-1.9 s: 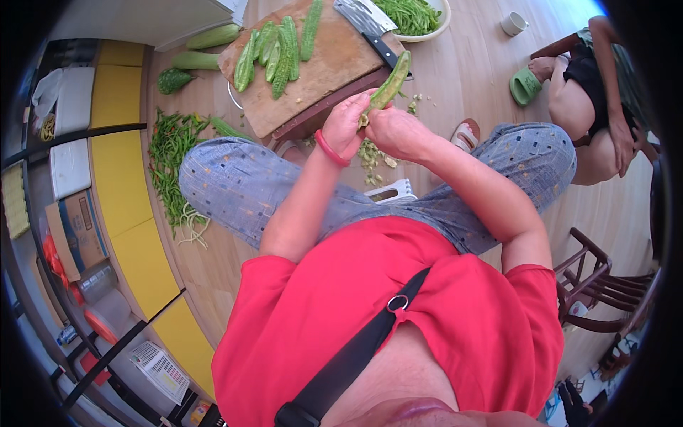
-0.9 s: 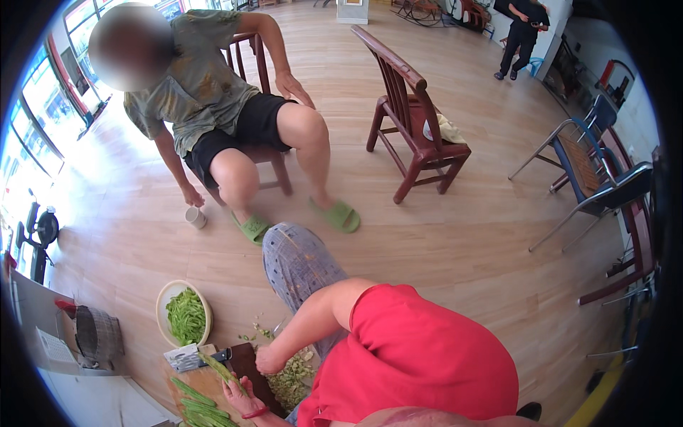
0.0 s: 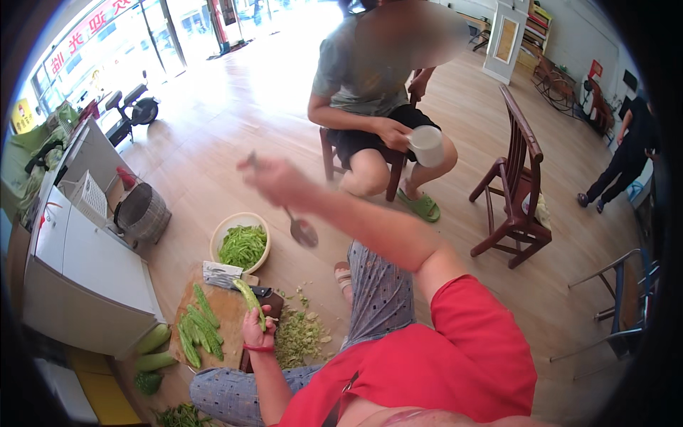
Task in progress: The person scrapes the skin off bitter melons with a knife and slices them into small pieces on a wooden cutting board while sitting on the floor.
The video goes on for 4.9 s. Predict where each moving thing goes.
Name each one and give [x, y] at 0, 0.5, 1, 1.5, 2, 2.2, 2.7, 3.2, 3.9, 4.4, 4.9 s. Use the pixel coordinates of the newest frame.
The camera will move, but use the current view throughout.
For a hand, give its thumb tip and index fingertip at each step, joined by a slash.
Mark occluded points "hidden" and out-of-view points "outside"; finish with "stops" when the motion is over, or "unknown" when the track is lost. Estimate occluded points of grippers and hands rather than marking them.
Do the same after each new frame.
halved bitter melon: [252, 301] [247, 306] [253, 300] [270, 293] [275, 280] [273, 285] [272, 284] [271, 295] [277, 300] [260, 298] [269, 298]
metal spoon: [286, 207] [298, 259] [307, 294] [306, 298] [300, 290] [298, 294] [298, 295] [300, 303] [303, 305] [293, 302] [292, 300]
left hand: [253, 308]/[256, 308] [249, 312]/[252, 313] [260, 317]/[257, 306] [276, 321]/[274, 305] [282, 332]/[280, 318] [280, 335]/[277, 321] [260, 322]/[266, 319] [262, 311]/[274, 306] [267, 306]/[279, 301] [256, 308]/[265, 297] [264, 311]/[279, 304]
right hand: [246, 178]/[240, 172] [437, 1]/outside [265, 277]/[270, 284] [266, 287]/[272, 292] [274, 267]/[278, 277] [271, 272]/[275, 281] [271, 276]/[273, 285] [270, 287]/[273, 294] [273, 292]/[279, 297] [282, 303]/[286, 303] [288, 324]/[289, 321]

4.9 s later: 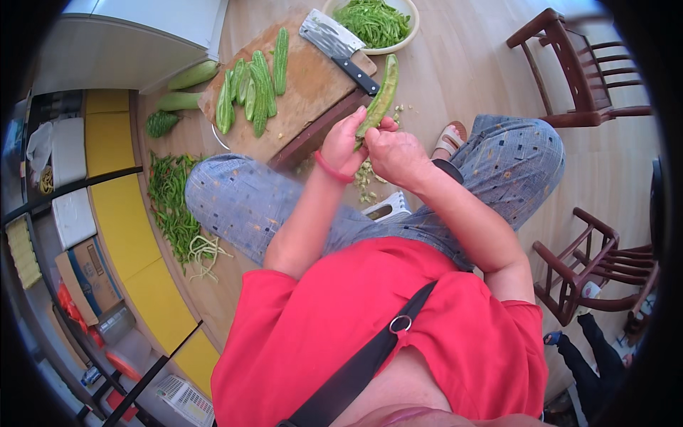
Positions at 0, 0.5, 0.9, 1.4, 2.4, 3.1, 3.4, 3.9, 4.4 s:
halved bitter melon: [380, 101] [373, 104] [364, 99] [361, 120] [361, 137] [356, 129] [356, 128] [369, 136] [368, 143]
metal spoon: [406, 128] [404, 123] [402, 119] [398, 131] hidden hidden [398, 143] [383, 155] [387, 149]
left hand: [362, 111]/[386, 116] [359, 109]/[382, 115] [350, 107]/[369, 104] [354, 109]/[370, 106] [368, 115]/[376, 118] [365, 118]/[370, 115] [373, 127]/[371, 119] [386, 154]/[383, 131] [387, 156]/[381, 137]
right hand: [376, 147]/[380, 144] [377, 153]/[377, 150] [392, 114]/[395, 111] [365, 104]/[359, 107] [380, 115]/[384, 113] [372, 112]/[378, 113] [381, 101]/[382, 108] [398, 93]/[394, 97] unknown

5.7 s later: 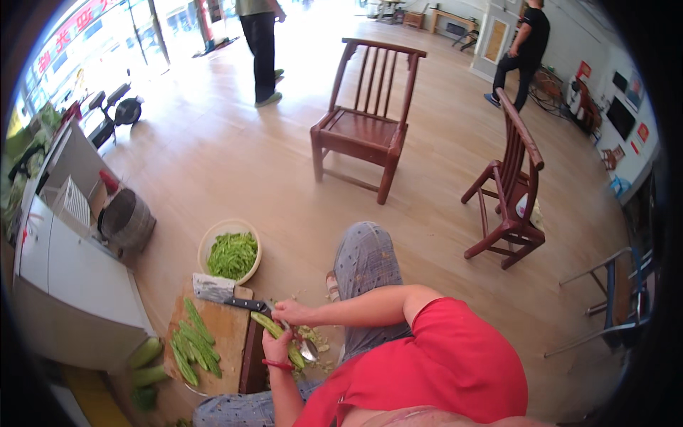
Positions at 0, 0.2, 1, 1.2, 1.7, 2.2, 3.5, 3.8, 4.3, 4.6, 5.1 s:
halved bitter melon: [279, 337] [272, 339] [266, 353] [269, 356] [276, 356] [266, 353] [271, 358] [266, 357] [265, 359] [261, 362] [203, 362]
metal spoon: [295, 334] [300, 322] [260, 322] [264, 328] [275, 334] [269, 337] [269, 336] [271, 347] [273, 353] [277, 357] [282, 359]
left hand: [287, 329]/[278, 320] [264, 326]/[269, 318] [252, 342]/[257, 330] [253, 345]/[260, 335] [259, 344]/[271, 339] [252, 342]/[262, 338] [255, 346]/[268, 343] [250, 346]/[261, 341] [245, 348]/[257, 341] [243, 354]/[253, 346] [199, 363]/[200, 361]
right hand: [272, 314]/[275, 319] [272, 299]/[273, 304] [270, 321]/[268, 320] [275, 327]/[273, 325] [284, 334]/[284, 332] [276, 338]/[277, 335] [280, 336]/[278, 335] [282, 347]/[278, 344] [286, 352]/[283, 351] [291, 356]/[289, 355] [290, 355]/[291, 354]

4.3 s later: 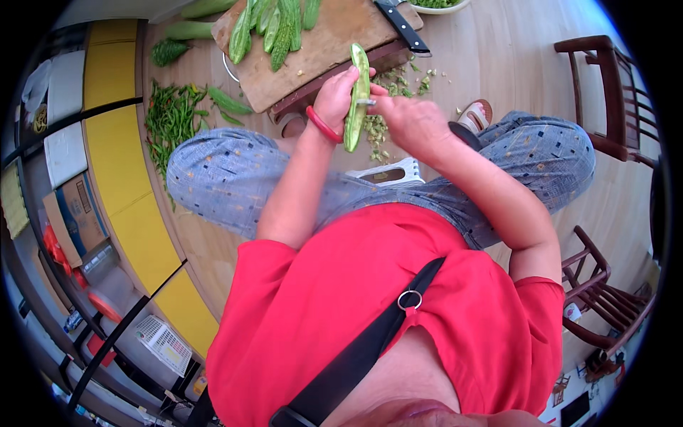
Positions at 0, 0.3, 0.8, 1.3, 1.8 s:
halved bitter melon: [357, 98] [347, 96] [276, 38] [274, 22] [264, 22]
metal spoon: [378, 105] [376, 113] [375, 118] [370, 122] [365, 121]
left hand: [351, 66]/[371, 72] [340, 68]/[358, 71] [270, 37]/[272, 36] [275, 15]/[268, 9] [324, 99]/[322, 95]
right hand: [391, 120]/[390, 114] [391, 130]/[390, 126] [388, 126]/[391, 124] [386, 128]/[387, 126] [380, 128]/[381, 127]

